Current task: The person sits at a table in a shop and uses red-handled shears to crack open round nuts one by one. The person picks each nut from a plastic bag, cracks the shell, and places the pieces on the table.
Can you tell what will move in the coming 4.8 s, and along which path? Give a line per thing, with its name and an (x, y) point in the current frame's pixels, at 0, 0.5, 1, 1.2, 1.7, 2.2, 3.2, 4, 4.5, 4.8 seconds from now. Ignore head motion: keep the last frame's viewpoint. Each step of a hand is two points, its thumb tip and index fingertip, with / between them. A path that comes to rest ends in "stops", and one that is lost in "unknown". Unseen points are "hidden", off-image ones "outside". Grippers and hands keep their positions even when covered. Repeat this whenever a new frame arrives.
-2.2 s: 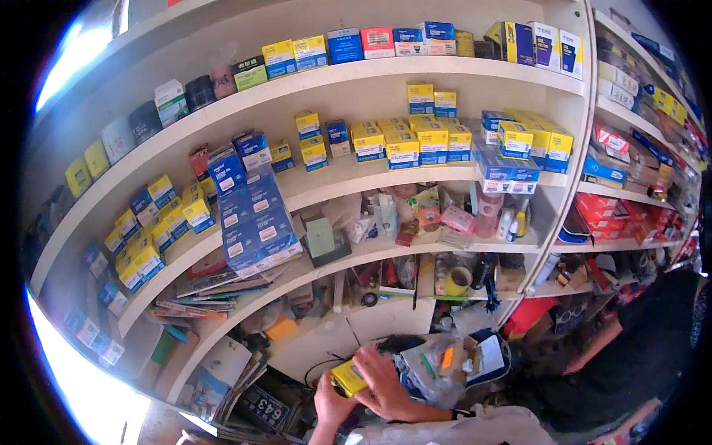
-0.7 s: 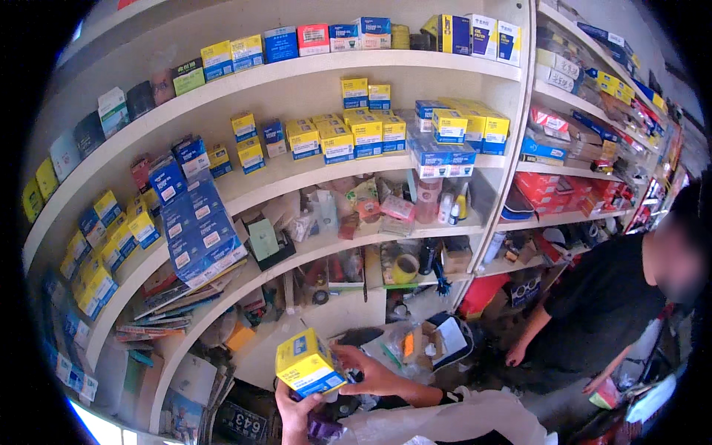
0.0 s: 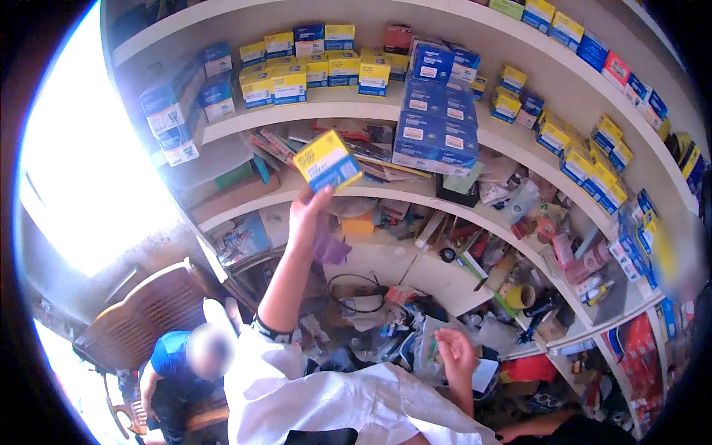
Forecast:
yellow and blue box: (328, 162) (337, 119) (334, 127) (333, 130) (333, 122) (347, 84) (347, 79) (361, 79) hidden hidden
purple cloth: (330, 245) (338, 206) (335, 210) (332, 212) (328, 203) (332, 158) hidden (391, 354) (449, 366) (472, 404)
left hand: (328, 189)/(328, 184) (341, 144)/(337, 144) (338, 149)/(338, 152) (336, 156)/(334, 154) (330, 146)/(325, 142) (342, 108)/(321, 102) (332, 92)/(316, 87) (416, 317)/(422, 313) (441, 363)/(442, 361) (465, 394)/(457, 399)
right hand: (440, 343)/(443, 333) (439, 332)/(441, 324) (430, 330)/(432, 322) (428, 330)/(430, 322) (422, 331)/(422, 323) (419, 337)/(419, 331) (418, 340)/(419, 331) (391, 344)/(401, 327) (455, 370)/(451, 370) (481, 410)/(473, 411)

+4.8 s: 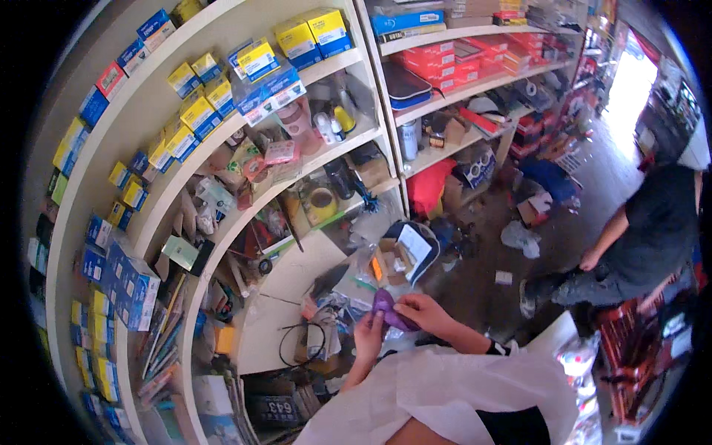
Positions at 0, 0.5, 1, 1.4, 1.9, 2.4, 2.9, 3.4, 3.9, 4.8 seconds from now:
purple cloth: (390, 310) (493, 267) (518, 270) (537, 245) (586, 271) (626, 274) (643, 315) (637, 363) (617, 430) outside
left hand: (379, 313)/(385, 319) (491, 281)/(487, 285) (511, 275)/(505, 278) (533, 249)/(531, 248) (585, 270)/(590, 270) (624, 265)/(624, 268) (625, 273)/(626, 268) (642, 330)/(642, 329) (643, 378)/(642, 378) outside
right hand: (396, 308)/(397, 314) (504, 263)/(499, 259) (528, 280)/(531, 271) (538, 262)/(544, 255) (579, 277)/(581, 276) (626, 284)/(628, 283) (641, 314)/(640, 318) (636, 362)/(634, 367) (616, 429)/(613, 433) outside

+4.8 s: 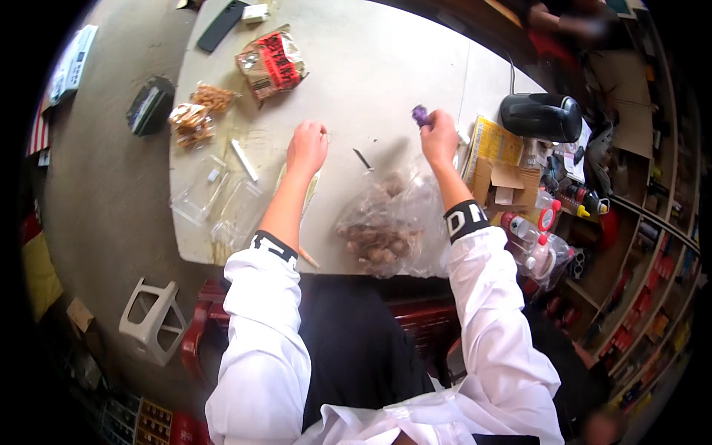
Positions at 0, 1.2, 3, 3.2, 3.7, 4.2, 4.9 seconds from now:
purple cloth: (421, 116) (385, 115) (390, 18) (419, 27) (403, 25) (394, 14) (412, 24)
left hand: (325, 135)/(321, 134) (325, 104)/(317, 106) (321, 108)/(311, 110) (320, 110)/(310, 112) (326, 108)/(317, 112) (328, 109)/(319, 112) (330, 108)/(323, 110)
right hand: (429, 124)/(431, 120) (387, 120)/(391, 117) (398, 24)/(402, 26) (431, 32)/(434, 35) (406, 29)/(408, 33) (390, 18)/(393, 20) (409, 30)/(411, 33)

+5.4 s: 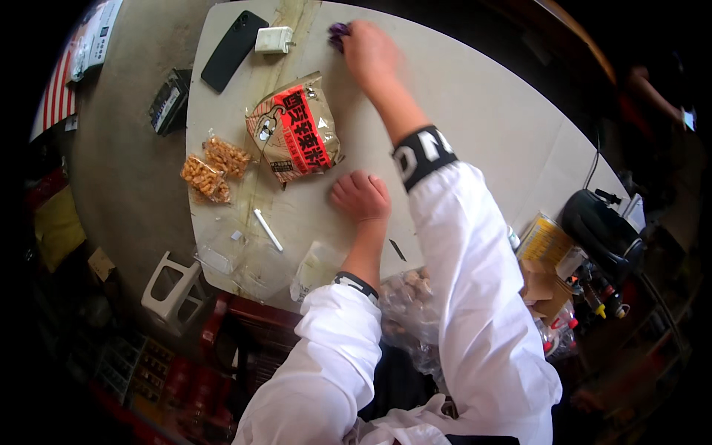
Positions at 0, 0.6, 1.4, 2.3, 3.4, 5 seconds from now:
purple cloth: (338, 36) (545, 130) (481, 219) (466, 236) (438, 278) (357, 251)
plastic bag of walnuts: (409, 311) (409, 311) (409, 311) (416, 305) (475, 256) (451, 305)
wrapped orange chopsticks: hidden hidden hidden (327, 311) (327, 311) (307, 299)
left hand: (370, 173)/(362, 178) (365, 176)/(355, 180) (359, 163)/(349, 166) (413, 317)/(415, 306) (455, 196)/(464, 189) (309, 298)/(302, 298)
right hand: (347, 39)/(354, 36) (548, 129)/(549, 135) (479, 229)/(482, 227) (466, 242)/(473, 236) (441, 284)/(454, 272) (362, 264)/(363, 263)

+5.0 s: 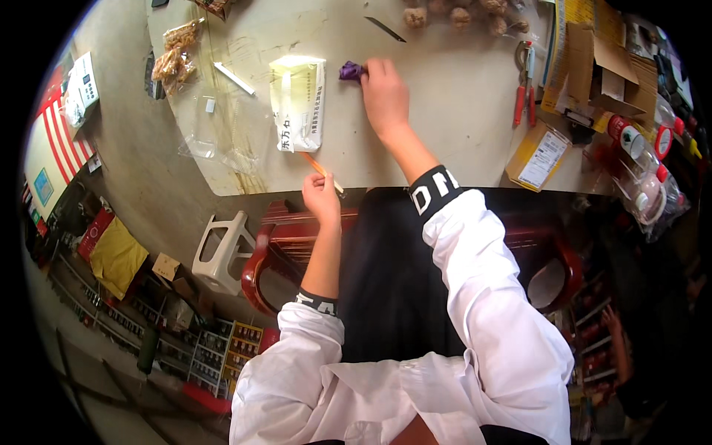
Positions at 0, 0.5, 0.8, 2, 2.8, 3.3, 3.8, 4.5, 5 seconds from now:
purple cloth: (352, 72) (435, 135) (418, 139) hidden (388, 197) (382, 186) (293, 100) (287, 110) (208, 177)
wrapped orange chopsticks: (323, 172) (291, 205) (272, 120) (344, 59) (312, 54) stops
white tissue pack: (298, 103) (298, 103) (297, 98) (344, 43) stops
clear plastic clamshell container: (222, 131) (222, 131) (222, 131) (222, 131) (222, 131) (228, 128) (225, 149) (222, 206) (209, 229)
left hand: (328, 175)/(321, 179) (322, 204)/(316, 200) (313, 136)/(287, 127) (351, 82)/(338, 78) (328, 91)/(310, 80) (247, 154)/(222, 161) (230, 176)/(222, 171) (230, 230)/(227, 224) (218, 250)/(216, 245)
right hand: (364, 88)/(365, 86) (447, 143)/(448, 136) (422, 149)/(426, 141) (343, 219)/(347, 215) (395, 198)/(396, 200) (393, 185)/(394, 188) (310, 99)/(319, 99) (300, 112)/(305, 109) (222, 179)/(227, 179)

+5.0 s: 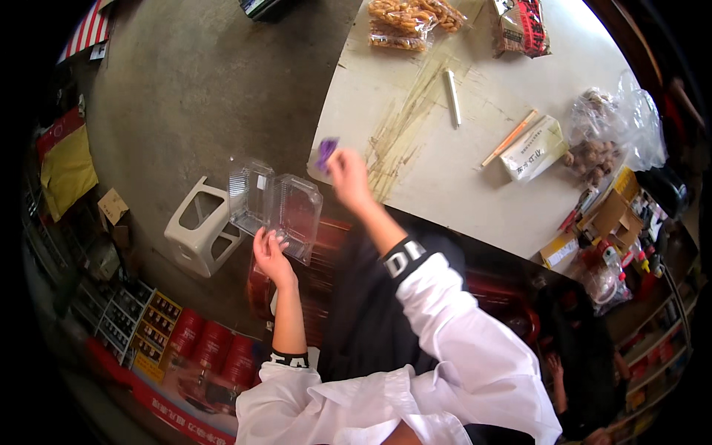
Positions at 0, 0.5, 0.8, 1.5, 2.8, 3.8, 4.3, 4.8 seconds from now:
purple cloth: (327, 154) (330, 98) (336, 141) (417, 144) stops
clear plastic clamshell container: (276, 208) (278, 204) (280, 196) (297, 175) (273, 92) (295, 163) (271, 168) (213, 154)
clear bag of fried snacks: (409, 21) (409, 21) (409, 21) (443, 32) stops
left hand: (270, 236)/(263, 227) (271, 233)/(264, 225) (274, 226)/(268, 217) (285, 209)/(279, 198) (299, 144)/(304, 131) (280, 153)/(266, 130) (169, 206)/(165, 198) (206, 206)/(191, 158)
right hand: (329, 162)/(333, 165) (341, 106)/(343, 101) (348, 147)/(345, 137) (419, 63)/(429, 25) (465, 144)/(462, 138) (388, 185)/(372, 158) (300, 184)/(277, 180) (241, 204)/(226, 210)

